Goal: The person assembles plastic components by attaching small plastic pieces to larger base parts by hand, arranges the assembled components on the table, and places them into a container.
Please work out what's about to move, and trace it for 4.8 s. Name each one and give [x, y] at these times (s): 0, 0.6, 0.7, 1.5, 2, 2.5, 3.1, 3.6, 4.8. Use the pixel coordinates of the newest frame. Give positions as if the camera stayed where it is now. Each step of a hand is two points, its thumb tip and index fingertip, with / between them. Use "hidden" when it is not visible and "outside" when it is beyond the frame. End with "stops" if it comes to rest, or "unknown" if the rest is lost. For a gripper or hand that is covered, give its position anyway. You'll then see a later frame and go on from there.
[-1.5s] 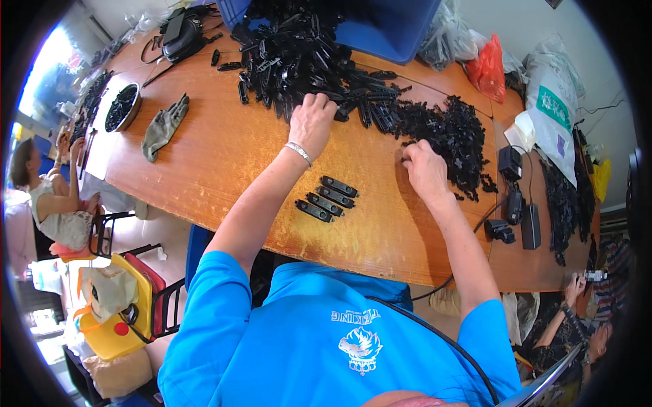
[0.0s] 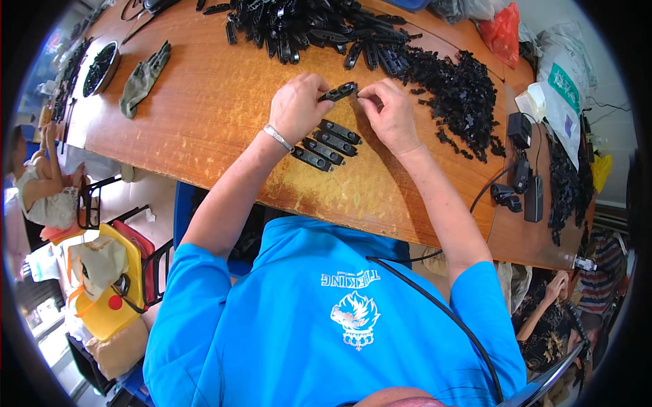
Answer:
black oblong plastic base: [338, 93] [340, 107] [340, 103] [337, 105] [343, 124] stops
black oblong plastic base: hidden hidden hidden hidden hidden [355, 69] [350, 94] [349, 91] [338, 98]
small black plastic clip: hidden hidden hidden hidden hidden [399, 110] [362, 94] [362, 93] hidden
left hand: [329, 103]/[325, 91] [320, 99]/[330, 89] [320, 100]/[328, 89] [335, 102]/[330, 93] [338, 98]/[329, 91] [341, 73]/[336, 62] [340, 98]/[339, 87] [338, 98]/[335, 86] [335, 100]/[334, 89]
right hand: [361, 100]/[364, 95] [385, 91]/[388, 91] [386, 89]/[388, 90] [347, 107]/[351, 104] [378, 116]/[382, 112] [405, 124]/[405, 121] [362, 100]/[374, 95] [365, 100]/[369, 96] [349, 102]/[353, 99]

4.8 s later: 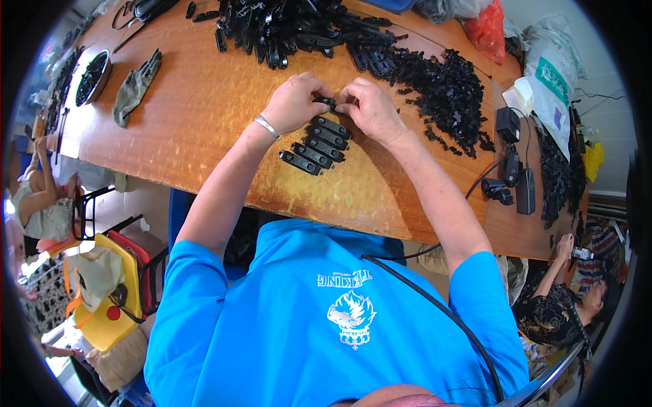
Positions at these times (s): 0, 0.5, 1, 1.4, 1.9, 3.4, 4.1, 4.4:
black oblong plastic base: [326, 103] [339, 121] stops
black oblong plastic base: hidden hidden hidden [346, 83] [336, 87] [338, 98] [333, 98] [345, 101]
small black plastic clip: hidden hidden hidden [367, 96] [351, 90] hidden hidden hidden
left hand: [324, 105]/[322, 95] [327, 110]/[322, 105] [351, 65]/[364, 60] [337, 87]/[337, 69] [333, 93]/[336, 64] [332, 100]/[332, 89] [338, 101]/[333, 93] [339, 92]/[331, 90]
right hand: [337, 106]/[341, 104] [341, 126]/[352, 121] [384, 117]/[383, 113] [367, 103]/[378, 100] [351, 94]/[354, 90] [357, 100]/[359, 96] [353, 99]/[352, 97] [348, 96]/[357, 94]

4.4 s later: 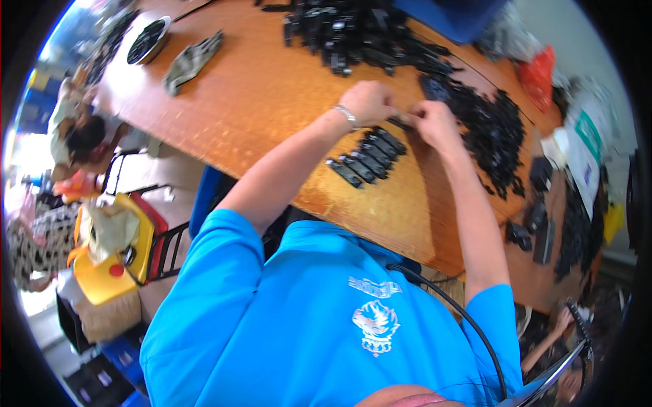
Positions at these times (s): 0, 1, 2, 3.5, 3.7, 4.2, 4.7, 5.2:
black oblong plastic base: [399, 122] [404, 140] stops
black oblong plastic base: hidden [454, 115] [439, 109] [442, 139] stops
small black plastic clip: hidden hidden hidden [452, 135] [449, 135] [438, 126] [424, 116] [421, 109]
left hand: [395, 112]/[387, 109] [415, 105]/[418, 100] [397, 111]/[396, 101] [372, 61]/[381, 52] [375, 62]/[382, 59] [402, 101]/[408, 92] [396, 106]/[402, 94] [396, 103]/[398, 90]
right hand: [402, 118]/[410, 118] [448, 129]/[449, 124] [422, 117]/[428, 113] [450, 137]/[456, 132] [446, 138]/[451, 131] [435, 140]/[437, 138] [417, 123]/[431, 118] [415, 114]/[426, 109]

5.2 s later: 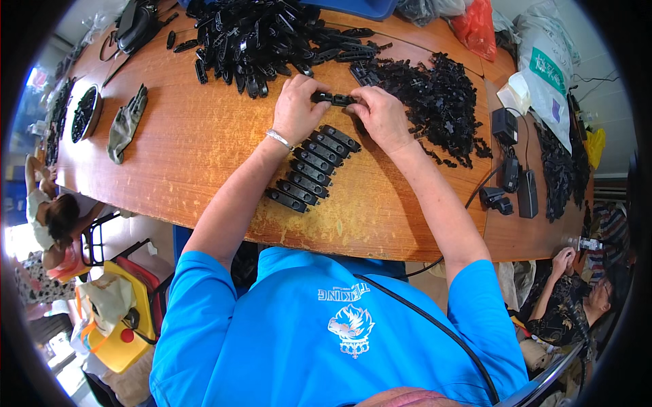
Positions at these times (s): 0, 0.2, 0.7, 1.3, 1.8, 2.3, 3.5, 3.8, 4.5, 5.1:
black oblong plastic base: [334, 99] [333, 98] [329, 108] [310, 114] [323, 127] [322, 138] stops
black oblong plastic base: hidden hidden hidden hidden hidden hidden [331, 105] [331, 104] [327, 113] [348, 112]
left hand: [324, 103]/[323, 88] [330, 107]/[324, 87] [321, 96]/[340, 92] [313, 119]/[313, 105] [314, 115]/[308, 111] [302, 110]/[304, 101] [316, 113]/[315, 101] [319, 113]/[316, 103] [321, 117]/[321, 106] [338, 104]/[327, 103]
right hand: [347, 107]/[357, 98] [355, 108]/[367, 101] [359, 115]/[366, 111] [321, 115]/[326, 111] [325, 122]/[333, 115] [365, 109]/[372, 108] [349, 109]/[355, 103] [348, 108]/[353, 103] [337, 116]/[339, 109] [349, 103]/[350, 98]

